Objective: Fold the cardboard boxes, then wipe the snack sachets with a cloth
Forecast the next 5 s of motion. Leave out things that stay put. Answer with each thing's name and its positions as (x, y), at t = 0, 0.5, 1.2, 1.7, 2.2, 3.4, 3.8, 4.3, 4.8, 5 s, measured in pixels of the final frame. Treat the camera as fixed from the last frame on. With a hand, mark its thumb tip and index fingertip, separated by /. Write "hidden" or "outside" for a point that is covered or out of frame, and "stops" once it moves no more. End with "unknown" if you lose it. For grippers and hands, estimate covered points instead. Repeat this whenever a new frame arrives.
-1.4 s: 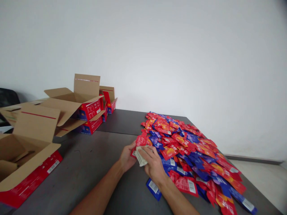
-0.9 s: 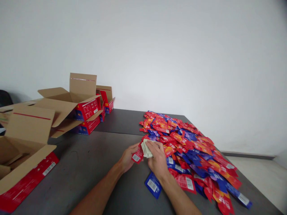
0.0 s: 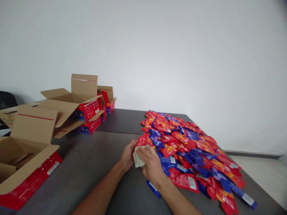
folded pale cloth: (139, 156) (138, 158) (150, 148) (143, 153) (143, 154) (155, 146) (157, 145) (157, 144) (157, 143) (152, 146)
red snack sachet: (141, 144) (139, 143) (133, 141) (141, 145) (142, 145) (129, 142) (123, 146) stops
blue snack sachet: (153, 188) (153, 188) (153, 188) (153, 188) (153, 188) (153, 188) (153, 188) (152, 176) (136, 155) (137, 155)
left hand: (137, 140)/(144, 141) (136, 140)/(143, 141) (137, 144)/(137, 139) (139, 141)/(145, 142) (140, 141)/(145, 142) (129, 146)/(131, 140) (145, 154)/(143, 153) (153, 174)/(150, 166) (141, 153)/(142, 144) (140, 156)/(144, 141)
right hand: (146, 162)/(135, 151) (145, 163)/(135, 152) (152, 151)/(148, 142) (150, 156)/(141, 146) (149, 157)/(140, 147) (159, 150)/(151, 143) (160, 148)/(154, 142) (160, 147)/(155, 140) (157, 145)/(156, 138) (155, 149)/(151, 139)

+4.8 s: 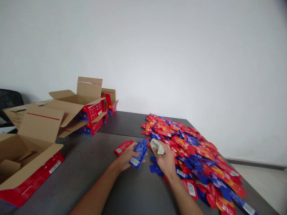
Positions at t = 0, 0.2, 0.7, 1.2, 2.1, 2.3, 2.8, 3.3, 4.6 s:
folded pale cloth: (157, 147) (152, 149) (139, 162) (142, 156) (147, 153) (145, 154) (151, 150) (143, 157) (151, 152)
blue snack sachet: (139, 155) (140, 155) (140, 147) (140, 153) (140, 149) (141, 151) (143, 156) (140, 153) (127, 145)
left hand: (141, 156)/(142, 147) (140, 158)/(144, 144) (138, 142)/(145, 144) (140, 143)/(147, 146) (141, 148)/(141, 141) (141, 144)/(146, 142) (143, 147)/(146, 145) (141, 144)/(146, 144) (128, 150)/(131, 146)
right hand: (157, 149)/(156, 141) (155, 152)/(151, 143) (145, 166)/(135, 154) (148, 162)/(139, 149) (149, 157)/(145, 147) (149, 159)/(143, 148) (154, 155)/(149, 144) (149, 164)/(139, 151) (155, 155)/(148, 148)

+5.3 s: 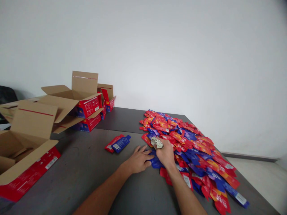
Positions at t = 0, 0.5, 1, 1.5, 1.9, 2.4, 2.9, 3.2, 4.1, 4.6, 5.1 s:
folded pale cloth: (157, 143) (151, 145) (145, 153) (137, 156) (148, 151) (150, 144) (138, 153) (142, 149) (146, 149) (150, 146) (150, 145)
blue snack sachet: (121, 144) (121, 144) (121, 144) (121, 144) (121, 144) (121, 144) (121, 144) (121, 144) (113, 140) (109, 141) (107, 142)
blue snack sachet: (153, 154) (141, 153) (136, 152) (130, 152) (136, 152) (139, 148) (131, 149) (134, 150) (130, 143) (123, 140) (118, 141)
blue snack sachet: (156, 163) (156, 163) (156, 163) (156, 163) (156, 163) (156, 163) (156, 163) (156, 163) (156, 163) (156, 163) (146, 157)
left hand: (150, 163)/(157, 157) (136, 155)/(140, 149) (134, 156)/(138, 149) (132, 156)/(136, 142) (132, 155)/(137, 145) (131, 151)/(139, 149) (136, 154)/(137, 147) (135, 155)/(137, 146) (127, 147)/(130, 138) (128, 146)/(128, 139) (141, 156)/(146, 153)
right hand: (158, 145)/(155, 138) (154, 148)/(147, 141) (151, 158)/(142, 150) (143, 159)/(134, 152) (155, 156)/(145, 147) (154, 149)/(148, 138) (144, 156)/(135, 148) (149, 155)/(140, 144) (153, 156)/(144, 144) (157, 154)/(148, 141) (157, 152)/(149, 140)

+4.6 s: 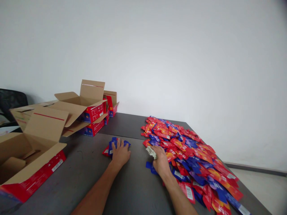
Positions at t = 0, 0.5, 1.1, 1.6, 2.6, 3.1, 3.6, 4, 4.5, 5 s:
folded pale cloth: (151, 152) (152, 151) (140, 159) (141, 158) (153, 149) (140, 160) (148, 157) (146, 158) (148, 156) (155, 149)
blue snack sachet: (151, 167) (149, 161) (135, 156) (137, 157) (142, 161) (134, 160) (140, 160) (139, 159) (130, 146) (126, 145)
left hand: (130, 152)/(130, 145) (142, 162)/(147, 160) (137, 159)/(139, 156) unknown
right hand: (158, 160)/(149, 147) (158, 159)/(150, 146) (147, 164)/(138, 155) (149, 163)/(140, 152) (158, 157)/(152, 144) (146, 163)/(136, 156) (154, 162)/(144, 154) (153, 164)/(143, 155) (155, 163)/(146, 153) (160, 157)/(154, 145)

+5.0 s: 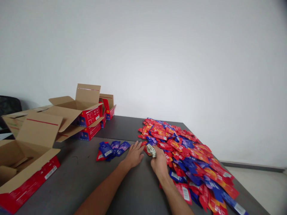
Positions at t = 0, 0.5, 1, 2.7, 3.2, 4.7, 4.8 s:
folded pale cloth: (151, 150) (152, 151) (137, 160) (143, 154) (144, 158) (162, 157) (164, 157)
red snack sachet: (145, 146) (144, 159) (131, 158) (135, 161) (135, 162) (118, 147) (118, 147)
red snack sachet: (169, 160) (169, 160) (169, 160) (169, 160) (169, 160) (169, 160) (162, 174)
left hand: (143, 156)/(145, 146) (143, 164)/(144, 157) (135, 164)/(137, 153) (133, 169)/(134, 156) (133, 174)/(136, 161) (157, 170)/(154, 168) (163, 175)/(158, 171)
right hand: (156, 158)/(150, 147) (157, 158)/(150, 148) (143, 164)/(134, 157) (148, 161)/(141, 151) (150, 166)/(141, 156) (167, 164)/(160, 153) (171, 165)/(164, 153)

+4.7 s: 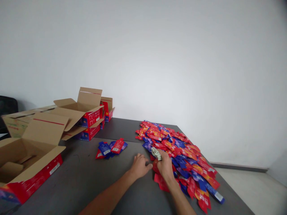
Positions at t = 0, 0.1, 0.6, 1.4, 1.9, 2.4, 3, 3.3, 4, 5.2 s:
folded pale cloth: (156, 153) (158, 154) (159, 154) (135, 160) (134, 163) (144, 157) (141, 158) (131, 166) (138, 165) (159, 164)
red snack sachet: (156, 165) (156, 164) (147, 161) (129, 161) (128, 160) (136, 161) (135, 165) (138, 165) (130, 163) (123, 155)
left hand: (151, 165)/(149, 164) (157, 169)/(153, 166) (140, 162)/(142, 157) (130, 169)/(131, 157) (130, 169)/(132, 157) (131, 164)/(135, 159) (128, 166)/(132, 157) (127, 173)/(132, 161) (133, 172)/(134, 160) (148, 183)/(154, 176)
right hand: (161, 160)/(155, 150) (163, 160)/(158, 150) (162, 158)/(158, 150) (142, 165)/(133, 159) (141, 169)/(131, 161) (150, 163)/(144, 154) (146, 163)/(140, 154) (137, 171)/(127, 164) (144, 171)/(135, 163) (165, 172)/(157, 159)

